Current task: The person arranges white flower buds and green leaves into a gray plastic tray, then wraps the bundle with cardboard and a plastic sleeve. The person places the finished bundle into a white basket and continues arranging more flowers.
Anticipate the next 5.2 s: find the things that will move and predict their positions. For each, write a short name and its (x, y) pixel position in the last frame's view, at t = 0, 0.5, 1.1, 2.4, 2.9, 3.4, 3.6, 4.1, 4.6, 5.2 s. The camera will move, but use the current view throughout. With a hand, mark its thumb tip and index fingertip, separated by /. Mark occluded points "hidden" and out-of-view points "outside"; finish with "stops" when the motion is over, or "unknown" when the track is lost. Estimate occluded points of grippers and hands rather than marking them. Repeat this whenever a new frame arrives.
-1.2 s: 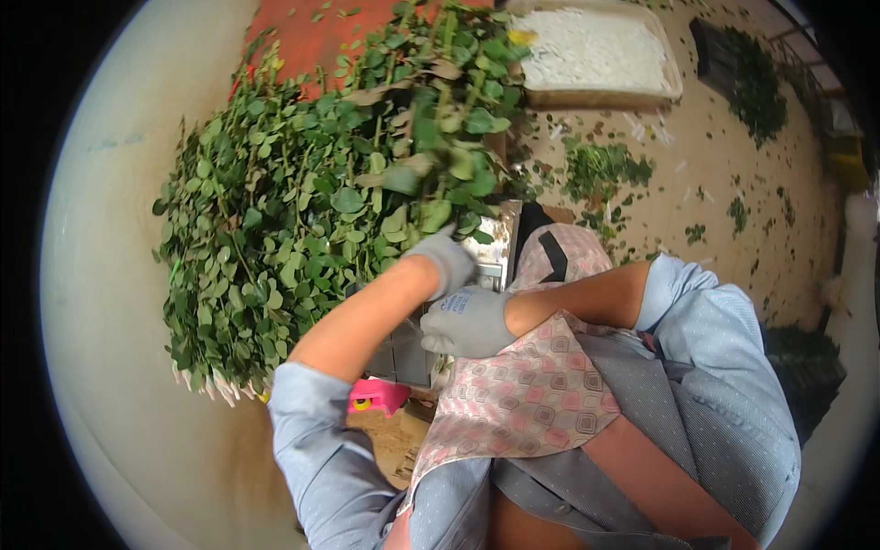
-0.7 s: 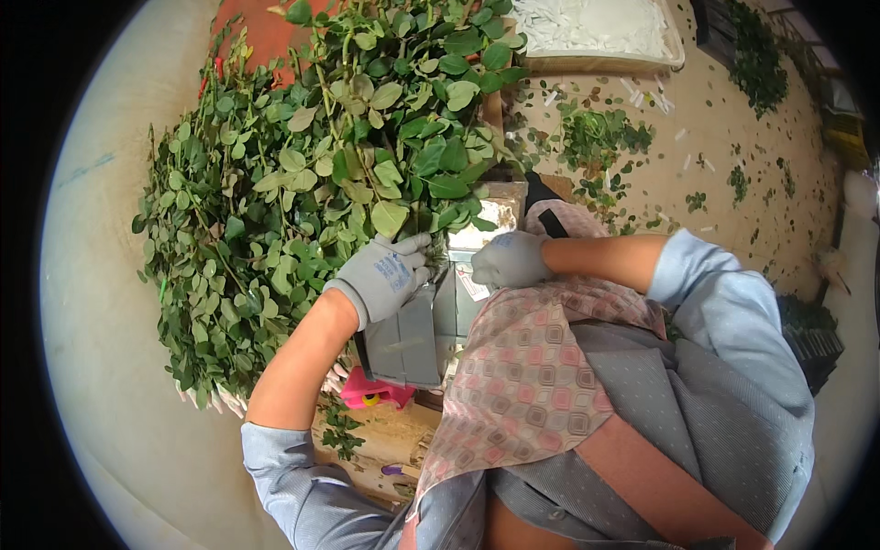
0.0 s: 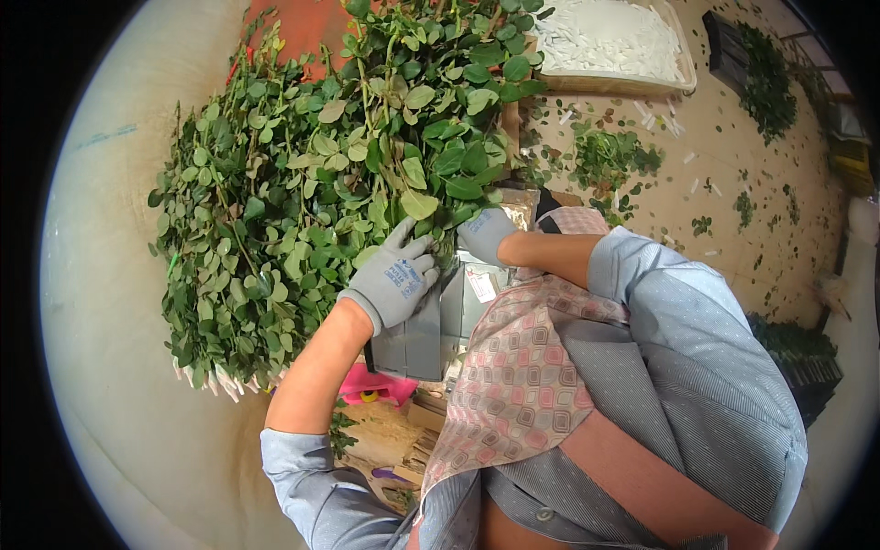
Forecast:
rose bundle in a dark plastic sleeve: (424, 213) (418, 214) (413, 240) (697, 62) (734, 206) (751, 245) (760, 247) (781, 252) (787, 235) (754, 173)
left hand: (421, 284)/(430, 273) (378, 326)/(384, 296) (410, 396)/(386, 390) (589, 350)/(547, 315) (702, 226)/(675, 181) (712, 239)/(696, 197) (723, 239)/(711, 196) (795, 251)/(804, 210) (796, 217)/(800, 193) (710, 126)/(696, 101)
right hand: (466, 241)/(468, 234) (472, 257)/(462, 250) (439, 259)/(438, 248) (737, 115)/(721, 78) (741, 190)/(721, 173) (772, 234)/(758, 202) (784, 242)/(773, 208) (772, 243)/(764, 224) (773, 241)/(767, 222) (756, 176)/(750, 173)

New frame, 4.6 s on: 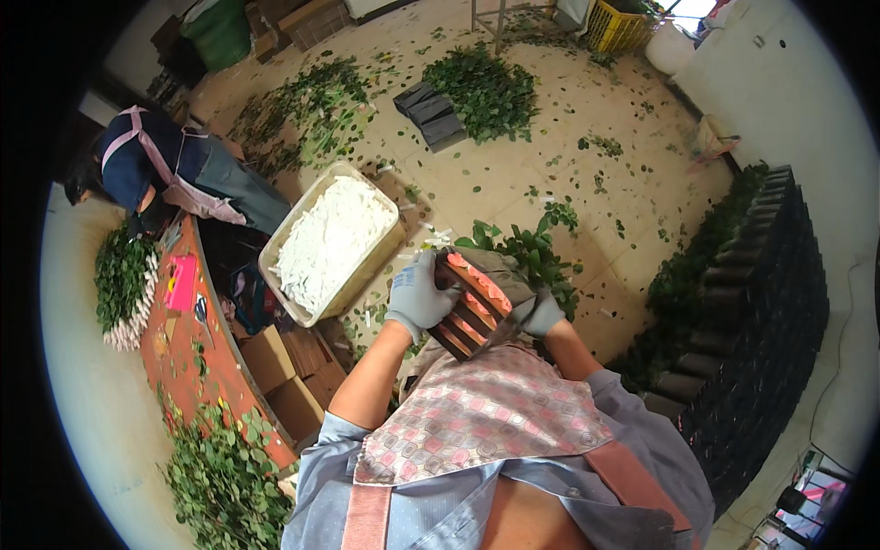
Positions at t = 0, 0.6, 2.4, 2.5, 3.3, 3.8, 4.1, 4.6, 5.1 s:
rose bundle in a dark plastic sleeve: (500, 285) (483, 230) (501, 136) (501, 136) (501, 136) (501, 136) hidden hidden hidden
left hand: (456, 289)/(443, 261) (367, 295)/(351, 283) (461, 297)/(449, 301) (465, 295)/(454, 300) (531, 233)/(528, 247) (580, 233)/(581, 241) (571, 289)/(571, 292) (583, 313)/(585, 313) (512, 370)/(514, 369)
right hand: (525, 280)/(503, 275) (493, 225)/(485, 231) (547, 185)/(552, 186) (543, 170)/(545, 173) (511, 132)/(511, 135) (468, 132)/(463, 137) (464, 182)/(458, 187) (454, 237)/(452, 236) (376, 284)/(379, 283)

